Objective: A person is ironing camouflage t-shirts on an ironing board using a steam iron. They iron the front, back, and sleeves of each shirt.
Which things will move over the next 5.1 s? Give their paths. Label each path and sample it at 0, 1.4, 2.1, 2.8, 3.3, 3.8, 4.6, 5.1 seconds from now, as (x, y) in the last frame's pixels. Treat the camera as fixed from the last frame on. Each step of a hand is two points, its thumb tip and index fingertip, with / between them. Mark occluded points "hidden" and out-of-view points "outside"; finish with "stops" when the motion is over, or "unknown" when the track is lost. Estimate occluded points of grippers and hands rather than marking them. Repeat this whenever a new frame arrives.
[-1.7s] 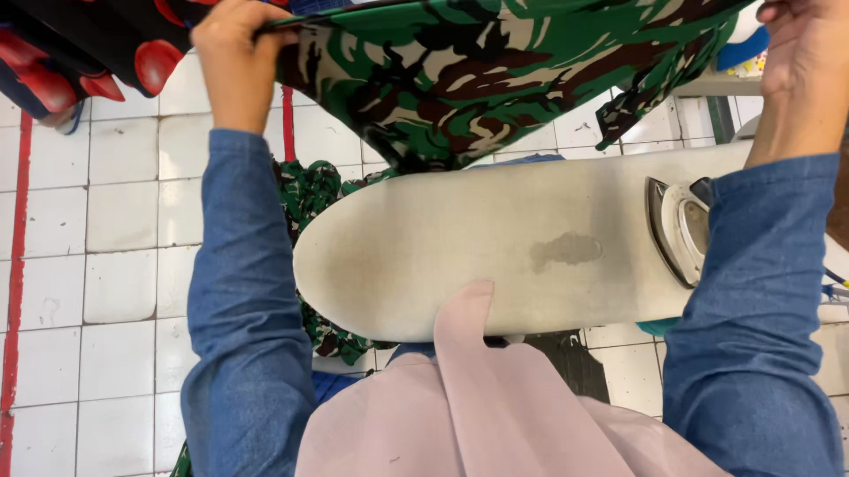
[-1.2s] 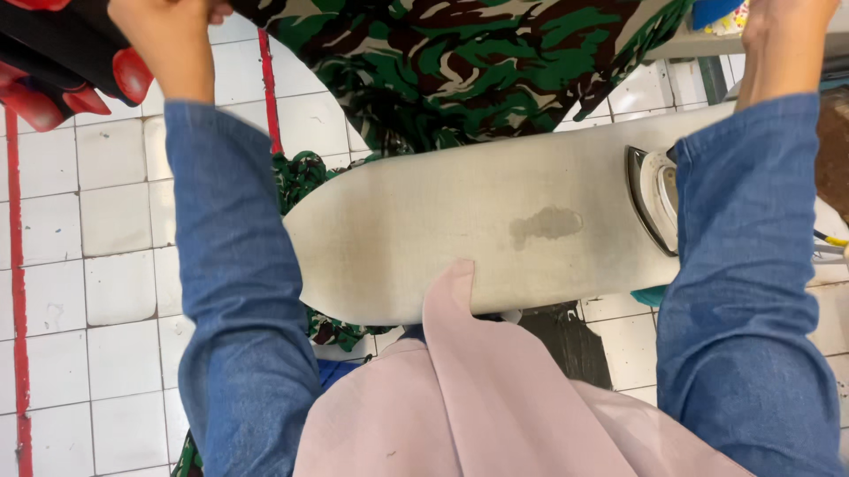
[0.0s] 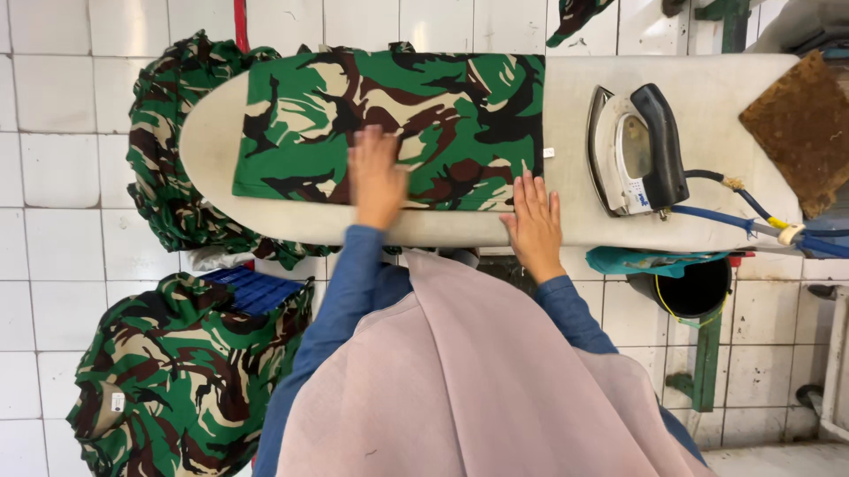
camouflage t-shirt: (394, 130) (399, 136) (391, 168) (374, 128) (375, 162) (354, 160) (378, 158) (376, 198)
steam iron: (637, 150) (575, 141) (638, 142) (361, 219) (414, 101) (520, 161) (662, 135) (662, 135)
left hand: (400, 183)/(395, 149) (267, 159)/(251, 161) (261, 248)/(245, 257) (260, 53)/(252, 62) outside/(337, 6) (568, 64)/(563, 56) (236, 122)/(234, 139) (229, 265)/(231, 270)
right hand: (508, 215)/(521, 184) (560, 73)/(566, 92) (547, 280)/(553, 285) (317, 253)/(329, 227) (374, 64)/(395, 80) (507, 131)/(524, 130) (504, 178)/(520, 175) (517, 322)/(538, 318)

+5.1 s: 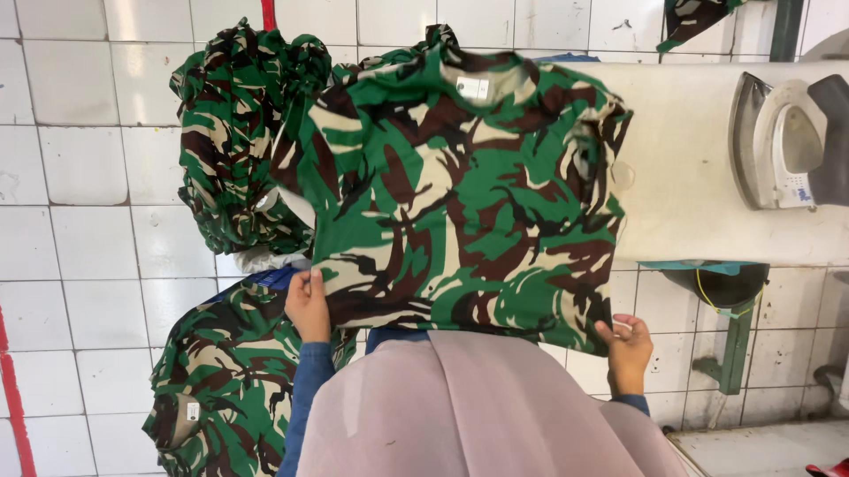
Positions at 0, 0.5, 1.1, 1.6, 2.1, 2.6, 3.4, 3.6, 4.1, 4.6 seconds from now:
camouflage t-shirt: (458, 205) (432, 209) (427, 196) (461, 196) (453, 182) (477, 178) (487, 187) (454, 178) (404, 173) (404, 173)
steam iron: (789, 143) (789, 143) (789, 143) (789, 143) (789, 143) (789, 143) (728, 174) (621, 213) (541, 162) (462, 143)
left hand: (315, 278)/(316, 283) (339, 167)/(324, 152) (379, 131)/(373, 113) (483, 134)/(468, 109) (546, 132)/(554, 122) (587, 172)/(599, 139) (553, 144)/(579, 125) (551, 141)/(578, 117) (513, 106)/(518, 64) (425, 108)/(419, 73)
right hand: (599, 328)/(620, 323) (507, 167)/(511, 162) (466, 113)/(484, 100) (557, 133)/(576, 125) (576, 141)/(594, 137) (629, 250)/(655, 248) (724, 152)/(737, 147) (643, 167)/(652, 160) (557, 117)/(563, 116) (456, 109)/(472, 99)

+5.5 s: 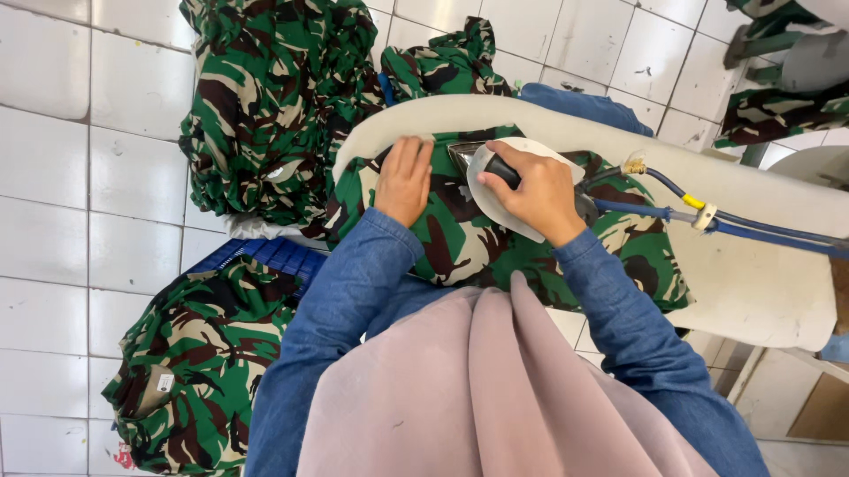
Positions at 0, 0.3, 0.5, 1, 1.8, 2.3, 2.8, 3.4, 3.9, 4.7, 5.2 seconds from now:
camouflage t-shirt: (464, 225) (464, 228) (463, 219) (436, 231) (493, 216) (498, 227) (407, 395) (240, 340) (223, 353) stops
steam iron: (517, 183) (534, 186) (532, 190) (463, 171) (641, 227) (748, 239) (748, 239) (748, 239) (748, 239) (748, 239) hidden
left hand: (437, 168)/(437, 140) (455, 178)/(448, 150) (441, 180)/(435, 151) (375, 175)/(391, 151) (472, 149)/(474, 113) (399, 191)/(394, 195) outside (116, 469)/outside (199, 345)/(177, 345) (397, 163)/(372, 139) (327, 222)/(322, 226)
right hand: (486, 182)/(493, 151) (511, 183)/(519, 152) (509, 189)/(516, 156) (431, 151)/(441, 127) (667, 188)/(670, 177) (655, 203)/(687, 185) (508, 332)/(504, 330) (208, 313)/(184, 285) (467, 151)/(489, 115) (472, 79)/(478, 98) (452, 73)/(461, 68)

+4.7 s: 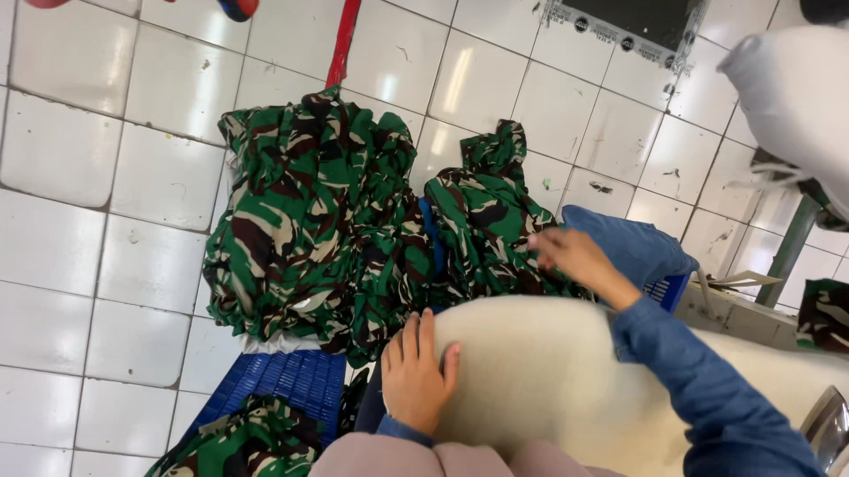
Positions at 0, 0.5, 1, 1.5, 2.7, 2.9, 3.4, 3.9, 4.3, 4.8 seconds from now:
camouflage t-shirt: (496, 150) (496, 150) (496, 150) (496, 150) (496, 150) (491, 167) (474, 171) (462, 60) (398, 38) (602, 395)
left hand: (456, 352)/(428, 320) (360, 363)/(353, 365) (456, 378)/(424, 355) (420, 332)/(409, 314) (271, 210)/(238, 184) (264, 199)/(230, 169) (272, 212)/(239, 184) (282, 174)/(249, 144) (249, 206)/(219, 183) (349, 374)/(354, 358)
right hand: (531, 245)/(533, 256) (489, 189)/(497, 181) (546, 195)/(537, 190) (528, 294)/(537, 293) (451, 172)/(469, 176) (458, 171)/(473, 182) (460, 180)/(453, 176) (498, 85)/(508, 95) (476, 87)/(477, 91) (843, 364)/(801, 316)

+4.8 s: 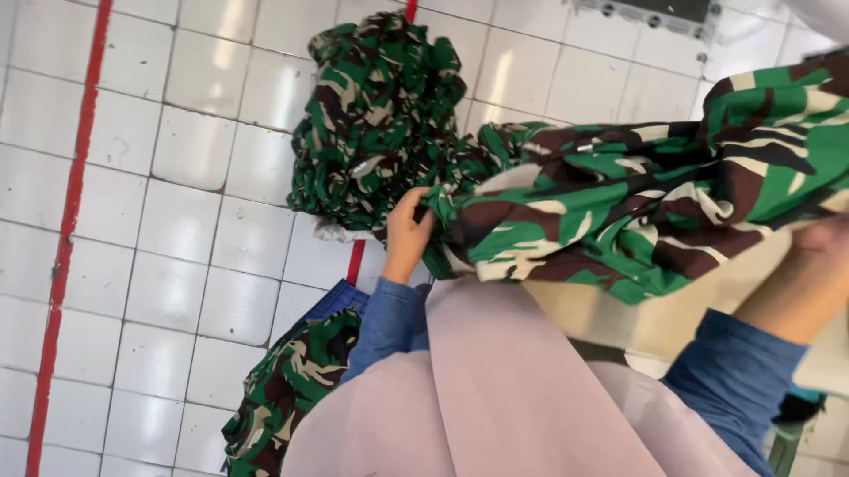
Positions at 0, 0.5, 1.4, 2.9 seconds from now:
camouflage t-shirt: (637, 199) (669, 258) outside outside
left hand: (433, 217)/(437, 201) (455, 284)/(456, 282) outside outside
right hand: outside/(812, 129) (647, 258)/(663, 251) outside (712, 328)/(706, 287)

